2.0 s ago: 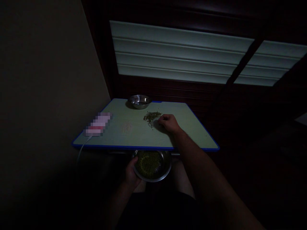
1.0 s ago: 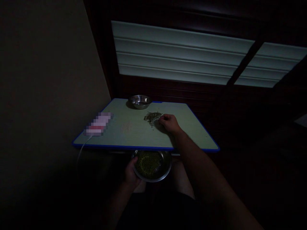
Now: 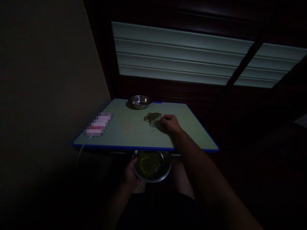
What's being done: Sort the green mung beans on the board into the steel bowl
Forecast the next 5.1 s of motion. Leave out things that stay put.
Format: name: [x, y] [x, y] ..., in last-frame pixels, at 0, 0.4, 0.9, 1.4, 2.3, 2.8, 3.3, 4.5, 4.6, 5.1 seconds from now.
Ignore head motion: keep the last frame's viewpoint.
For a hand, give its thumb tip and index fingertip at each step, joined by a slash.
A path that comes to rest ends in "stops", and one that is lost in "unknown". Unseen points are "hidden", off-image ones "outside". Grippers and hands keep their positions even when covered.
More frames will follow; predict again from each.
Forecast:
clear plastic scraper: [156, 122] [157, 121] [157, 122] [157, 122] [156, 122] [157, 119] [157, 119] [149, 129] [149, 131] [147, 141]
right hand: [160, 121]/[161, 123] [161, 121]/[161, 123] [161, 121]/[161, 123] [161, 121]/[161, 123] [160, 121]/[160, 123] [160, 120]/[160, 122] [160, 121]/[160, 123] [154, 129]/[156, 129] [154, 132]/[154, 130] [154, 143]/[154, 141]

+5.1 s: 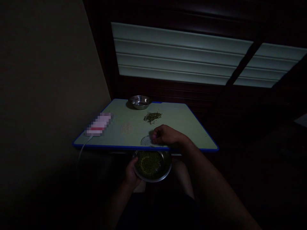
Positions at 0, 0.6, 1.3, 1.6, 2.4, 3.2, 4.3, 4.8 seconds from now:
clear plastic scraper: [147, 141] [154, 118] [161, 119] [157, 120] [159, 122] stops
right hand: [154, 143]/[154, 141] [158, 121]/[160, 121] [164, 120]/[163, 119] [161, 121]/[160, 120] stops

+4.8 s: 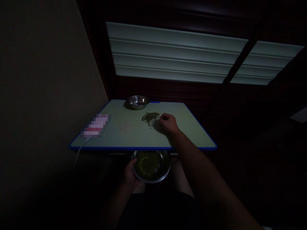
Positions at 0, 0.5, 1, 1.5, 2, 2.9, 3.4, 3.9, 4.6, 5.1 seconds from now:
clear plastic scraper: [156, 122] [154, 122] [154, 120] [156, 121] [155, 121] [155, 122] [154, 123] [153, 122] [153, 124] [150, 125]
right hand: [160, 121]/[160, 121] [158, 122]/[158, 122] [158, 121]/[158, 121] [159, 121]/[158, 121] [158, 120]/[157, 121] [158, 121]/[158, 122] [157, 121]/[158, 123] [156, 121]/[157, 122] [156, 122]/[157, 123] [154, 124]/[155, 126]

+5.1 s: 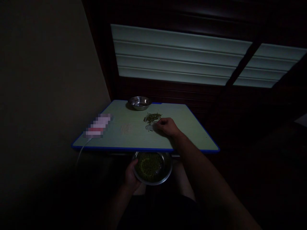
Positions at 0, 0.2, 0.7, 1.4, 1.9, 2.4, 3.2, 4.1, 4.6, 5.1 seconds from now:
clear plastic scraper: [151, 127] [149, 129] [147, 138] [147, 144] [157, 116] [160, 118] [161, 122] [139, 124] [137, 122] [159, 118]
right hand: [156, 125]/[157, 127] [154, 129]/[153, 126] [152, 139]/[152, 135] [154, 145]/[153, 142] [159, 117]/[162, 115] [164, 119]/[164, 118] [162, 123]/[163, 124] [142, 127]/[145, 128] [142, 122]/[144, 125] [163, 119]/[163, 118]

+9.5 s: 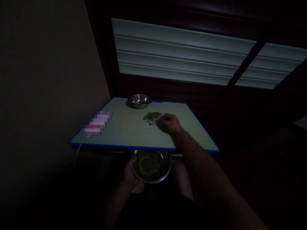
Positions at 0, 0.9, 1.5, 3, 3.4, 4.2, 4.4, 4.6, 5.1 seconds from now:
clear plastic scraper: [156, 119] [157, 119] [157, 120] [151, 122] [149, 127] [147, 138] [146, 140] stops
right hand: [161, 121]/[160, 121] [161, 120]/[161, 121] [160, 121]/[160, 122] [157, 122]/[156, 123] [154, 127]/[153, 123] [153, 139]/[152, 134] [154, 141]/[153, 137] [154, 142]/[152, 137] [154, 144]/[153, 138]

